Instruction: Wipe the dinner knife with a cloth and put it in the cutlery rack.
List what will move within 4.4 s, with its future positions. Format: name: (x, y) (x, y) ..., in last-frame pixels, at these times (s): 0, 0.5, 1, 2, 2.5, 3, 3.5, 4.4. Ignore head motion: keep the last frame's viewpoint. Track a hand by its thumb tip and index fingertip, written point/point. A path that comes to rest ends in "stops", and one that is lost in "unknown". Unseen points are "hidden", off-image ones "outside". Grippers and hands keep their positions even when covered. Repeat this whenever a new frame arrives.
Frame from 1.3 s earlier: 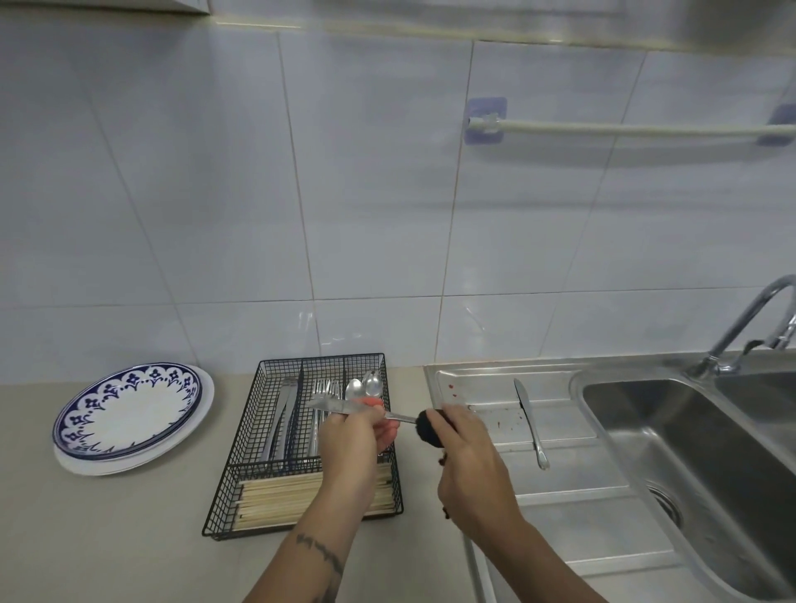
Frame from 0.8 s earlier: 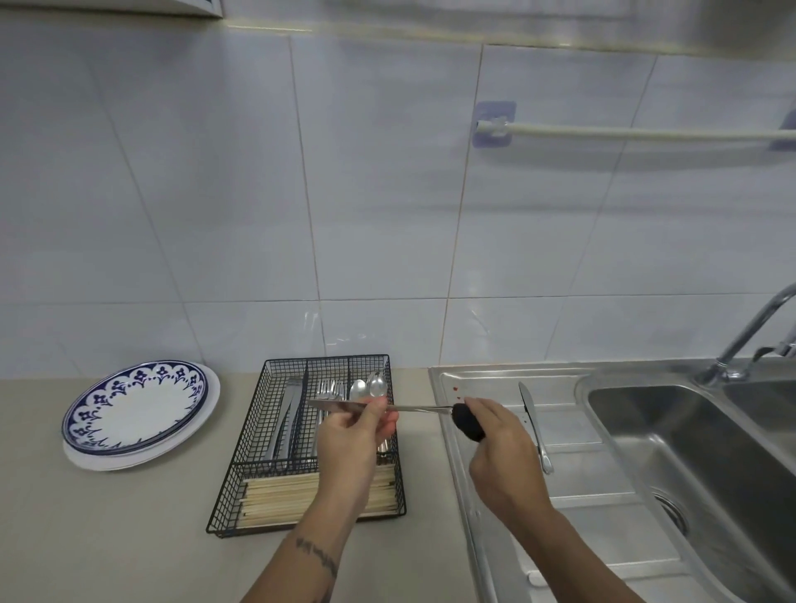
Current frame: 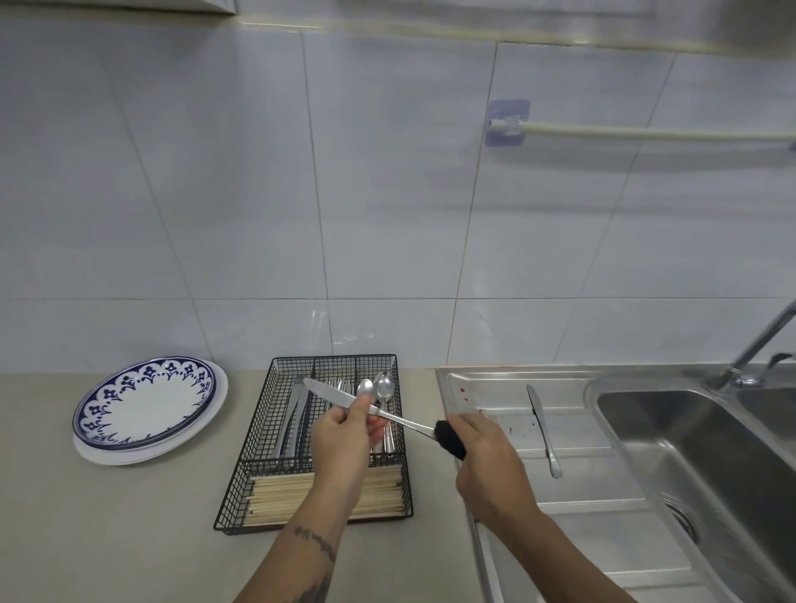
silver dinner knife: (371, 409) (289, 406) (294, 415) hidden hidden hidden hidden hidden
silver dinner knife: (544, 430) (544, 430) (544, 430) (544, 430) (544, 430) (555, 434) (541, 438) (496, 431)
black cloth: (450, 439) (404, 417) (394, 414) (511, 457) (632, 467) (632, 452) (632, 462) (528, 433)
left hand: (366, 394)/(376, 409) (288, 374)/(296, 384) (293, 392)/(295, 386) (409, 410)/(421, 400) (551, 434)/(557, 437) (558, 448)/(543, 431) (546, 455)/(530, 440) (467, 429)/(480, 428)
right hand: (470, 457)/(445, 413) (425, 418)/(397, 386) (412, 414)/(386, 388) (534, 460)/(503, 424) (658, 473)/(620, 438) (649, 453)/(618, 426) (651, 465)/(618, 437) (555, 467)/(526, 424)

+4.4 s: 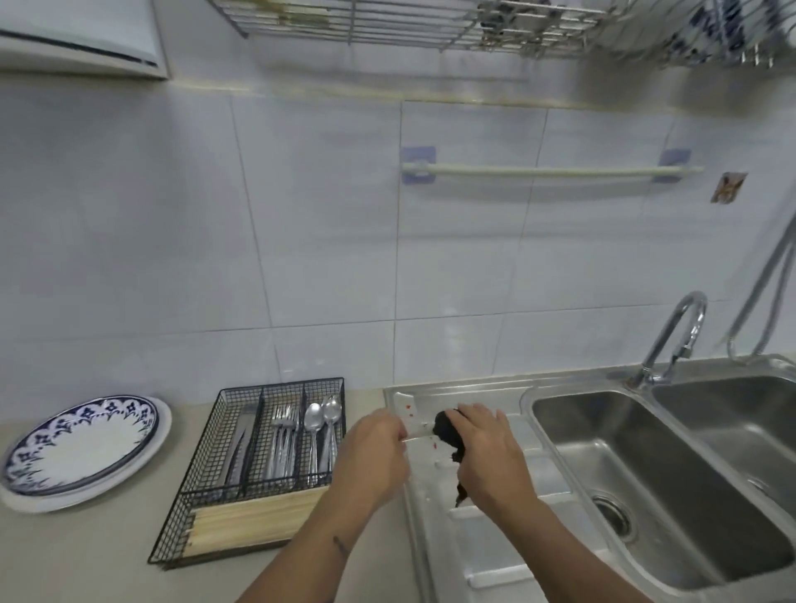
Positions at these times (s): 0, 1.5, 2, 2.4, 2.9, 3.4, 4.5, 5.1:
silver dinner knife: (420, 436) (348, 423) (345, 427) (333, 422) (276, 422) (228, 429) hidden hidden
black cloth: (449, 435) (398, 452) (439, 452) (387, 440) (361, 429) (337, 435) (397, 469) (570, 542)
left hand: (394, 436)/(406, 434) (351, 425)/(360, 424) (341, 422)/(347, 423) (340, 414)/(353, 424) (270, 406)/(282, 417) (224, 416)/(233, 419) (354, 448)/(360, 416) (532, 502)/(544, 499)
right hand: (473, 464)/(447, 427) (418, 480)/(398, 435) (457, 467)/(437, 430) (409, 463)/(389, 414) (385, 443)/(362, 405) (358, 436)/(329, 414) (417, 447)/(385, 429) (567, 510)/(563, 499)

